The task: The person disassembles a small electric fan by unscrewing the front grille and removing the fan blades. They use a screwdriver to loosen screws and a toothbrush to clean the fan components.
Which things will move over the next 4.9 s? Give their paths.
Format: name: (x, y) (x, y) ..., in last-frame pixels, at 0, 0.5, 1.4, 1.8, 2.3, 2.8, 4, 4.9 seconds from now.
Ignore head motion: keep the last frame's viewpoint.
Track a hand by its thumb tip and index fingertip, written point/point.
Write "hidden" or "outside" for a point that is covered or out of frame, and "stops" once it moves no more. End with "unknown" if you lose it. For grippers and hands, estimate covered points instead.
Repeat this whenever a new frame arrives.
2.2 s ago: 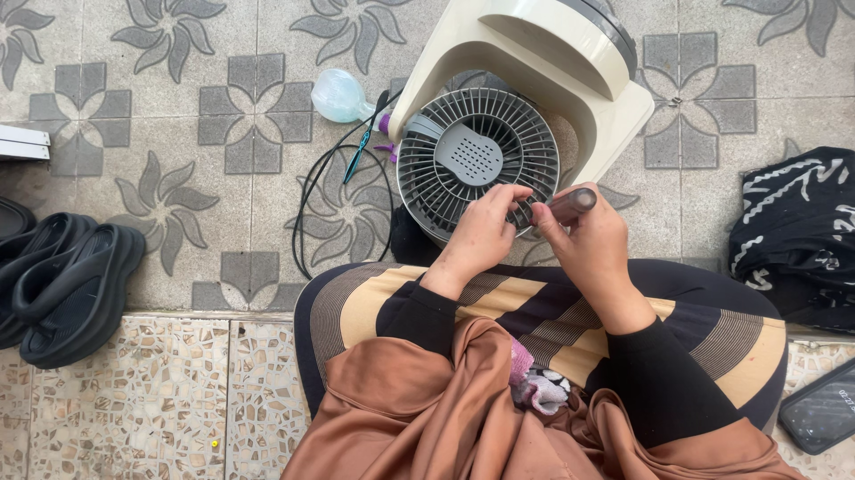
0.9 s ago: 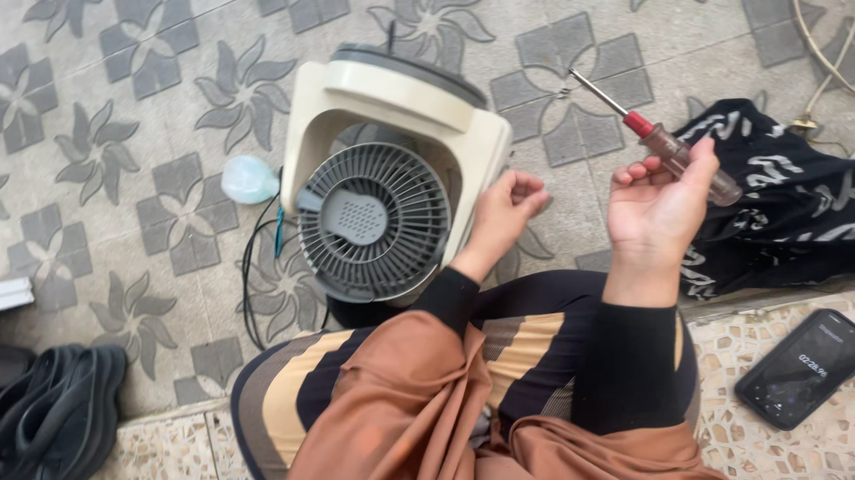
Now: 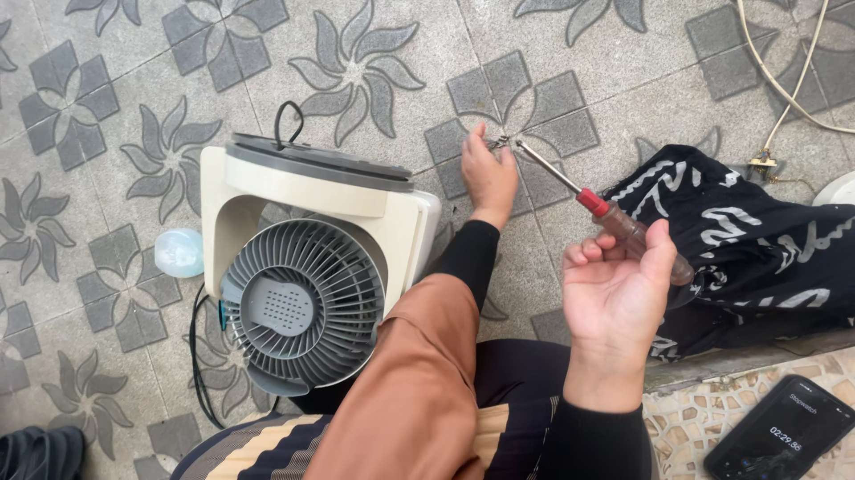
cream electric fan body: (315, 211) (315, 211) (315, 211) (315, 211) (348, 212) (397, 258) (373, 278) (373, 278)
screwdriver with red collar: (605, 213) (560, 232) (430, 302) (485, 274) (427, 210) (464, 299) (411, 359) (388, 360)
gray fan grille with blades: (299, 304) (299, 304) (299, 304) (299, 304) (334, 317) (325, 321) (270, 352) (270, 352)
left hand: (504, 149)/(482, 125) (438, 353)/(438, 336) (396, 349)/(359, 308) (349, 334)/(315, 306) (268, 331)/(307, 318) (266, 297)/(282, 292) (366, 332)/(298, 288) (366, 330)/(299, 285)
right hand: (669, 224)/(623, 226) (623, 220)/(580, 237) (406, 301)/(425, 286) (448, 264)/(463, 264) (382, 224)/(395, 160) (422, 309)/(465, 269) (395, 353)/(416, 340) (375, 371)/(384, 346)

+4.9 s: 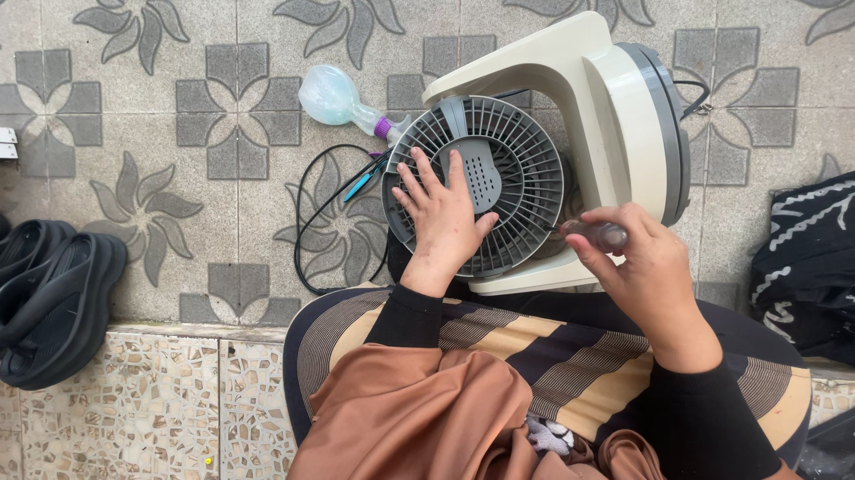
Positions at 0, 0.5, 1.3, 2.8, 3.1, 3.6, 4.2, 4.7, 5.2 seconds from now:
left hand: (494, 218)/(449, 150) (539, 223)/(557, 181) (567, 236)/(564, 213) (573, 240)/(578, 207) (571, 242)/(581, 206) (568, 247)/(572, 210) (567, 241)/(573, 211) (563, 245)/(560, 217) (559, 241)/(563, 214)
right hand: (569, 241)/(591, 219) (585, 239)/(601, 210) (560, 217)/(587, 209) (589, 229)/(615, 196) (575, 218)/(605, 185) (559, 231)/(580, 185) (576, 231)/(613, 188) (566, 243)/(597, 189) (549, 229)/(601, 187)

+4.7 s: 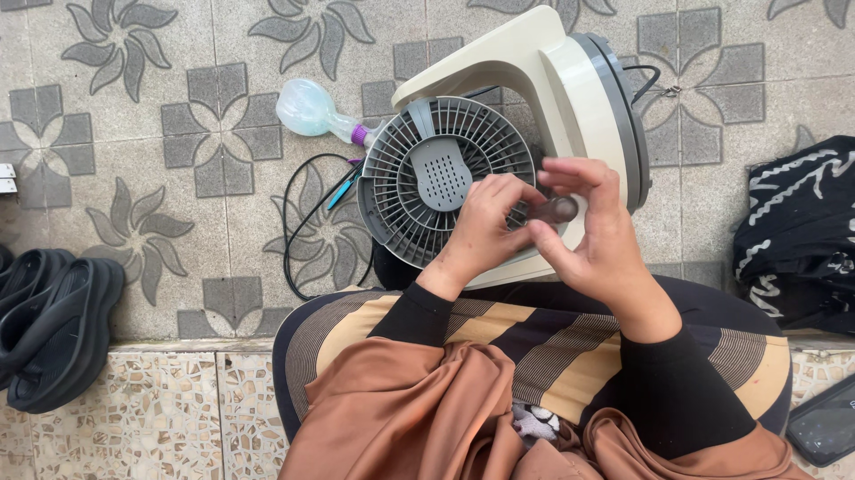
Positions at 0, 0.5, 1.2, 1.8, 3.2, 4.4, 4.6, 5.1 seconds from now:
screwdriver with red collar: (552, 211) (556, 209) (542, 184) (545, 196) (591, 196) (840, 121) (832, 115) (815, 106)
left hand: (542, 228)/(537, 201) (538, 225)/(540, 197) (527, 213)/(530, 179) (532, 221)/(532, 189) (506, 212)/(535, 177) (701, 79)/(703, 69) (658, 57)/(660, 53) (623, 72)/(625, 64)
right hand: (538, 226)/(563, 170) (524, 214)/(570, 168) (533, 207)/(547, 166) (514, 205)/(550, 175) (565, 180)/(583, 184) outside outside outside

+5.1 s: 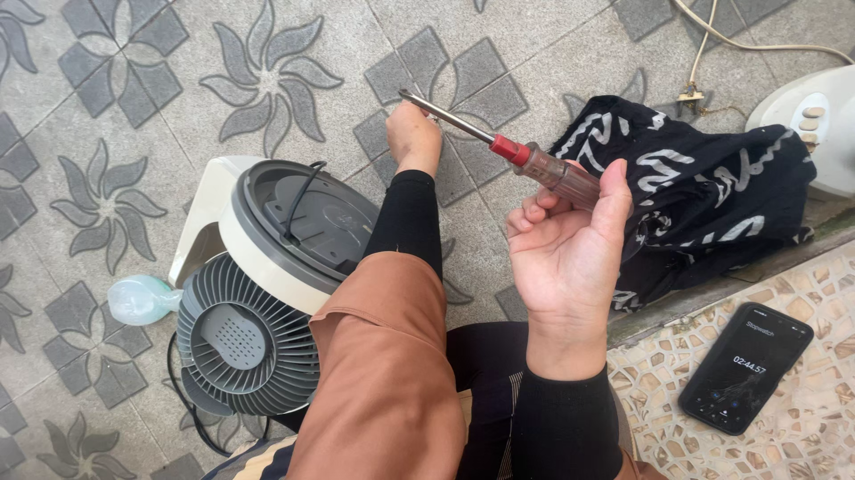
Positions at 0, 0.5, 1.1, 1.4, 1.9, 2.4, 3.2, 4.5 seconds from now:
screwdriver with red collar: (521, 156) (524, 142) (391, 360) (333, 348) (346, 317) (340, 326) (347, 332) (331, 394)
gray fan grille with blades: (244, 335) (244, 335) (244, 335) (257, 361) (275, 354) (263, 373) (250, 349) (247, 361)
left hand: (425, 120)/(424, 111) (405, 327)/(395, 322) (263, 346)/(248, 345) (257, 345)/(253, 348) (251, 354)/(254, 357) (240, 363)/(216, 355) (230, 346)/(218, 353) (245, 343)/(196, 328)
right hand: (629, 166)/(574, 175) (627, 161)/(558, 166) (397, 317)/(407, 345) (317, 360)/(338, 340) (338, 331)/(346, 311) (335, 333)/(346, 322) (333, 340)/(359, 333) (310, 403)/(306, 386)

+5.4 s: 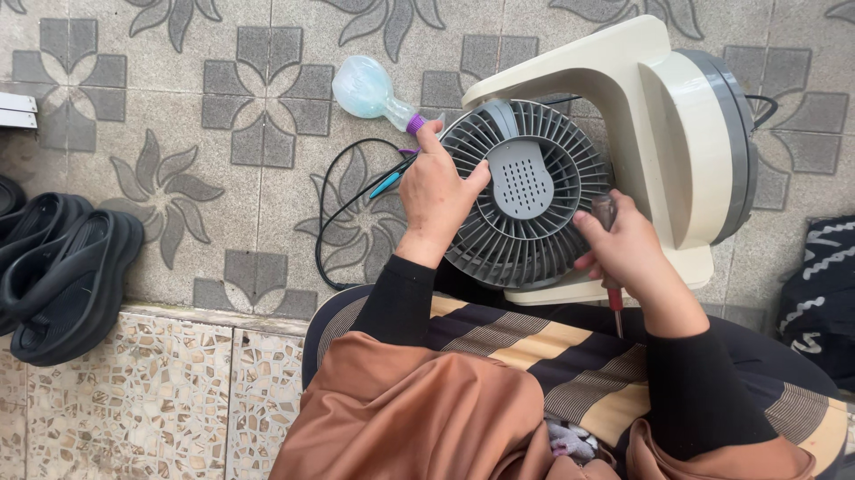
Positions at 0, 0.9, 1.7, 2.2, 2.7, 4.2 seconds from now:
cream electric fan body: (625, 157) (625, 157) (625, 157) (625, 157) (625, 157) (644, 153)
screwdriver with red collar: (611, 264) (648, 277) (635, 280) (644, 273) (640, 274) (664, 283)
gray fan grille with blades: (525, 193) (531, 206) (521, 215) (525, 211) (524, 216) (557, 223)
left hand: (486, 162)/(435, 122) (471, 160)/(425, 124) (487, 182)/(461, 149) (453, 140)/(437, 139) (506, 197)/(452, 177) (527, 217)/(484, 199)
right hand: (580, 217)/(611, 194) (620, 217)/(626, 235) (600, 253)/(607, 246) (616, 249)/(613, 237) (603, 216)/(608, 237) (628, 226)/(622, 225)

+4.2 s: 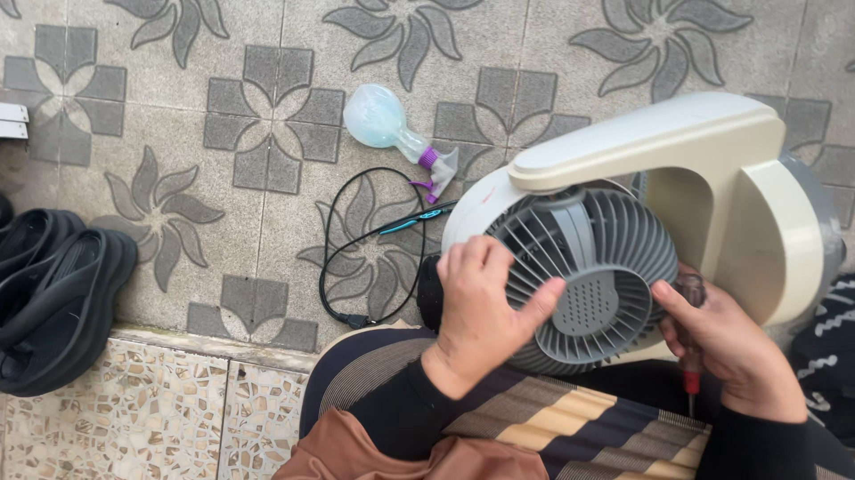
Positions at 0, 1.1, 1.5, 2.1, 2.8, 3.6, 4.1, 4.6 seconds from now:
cream electric fan body: (681, 220) (666, 211) (677, 221) (690, 300) (690, 300) (652, 275) (643, 241) (652, 233)
screwdriver with red collar: (691, 347) (679, 342) (666, 326) (680, 347) (639, 350) (657, 375) (621, 350) (614, 340)
gray fan grille with blades: (584, 283) (553, 258) (551, 248) (552, 261) (546, 216) (508, 184) (504, 159) (480, 120)
left hand: (561, 289)/(514, 262) (510, 236)/(468, 212) (547, 260)/(470, 195) (547, 331)/(562, 282) (529, 261)/(539, 211) (474, 227)/(462, 186) (449, 205)/(435, 164) (414, 155)/(384, 106)
right hand: (655, 285)/(646, 278) (652, 266)/(648, 295) (662, 248)/(659, 266) (690, 276)/(641, 251) (603, 353)/(612, 316) (576, 350)/(583, 315) (545, 338)/(545, 323) (539, 333)/(537, 314)

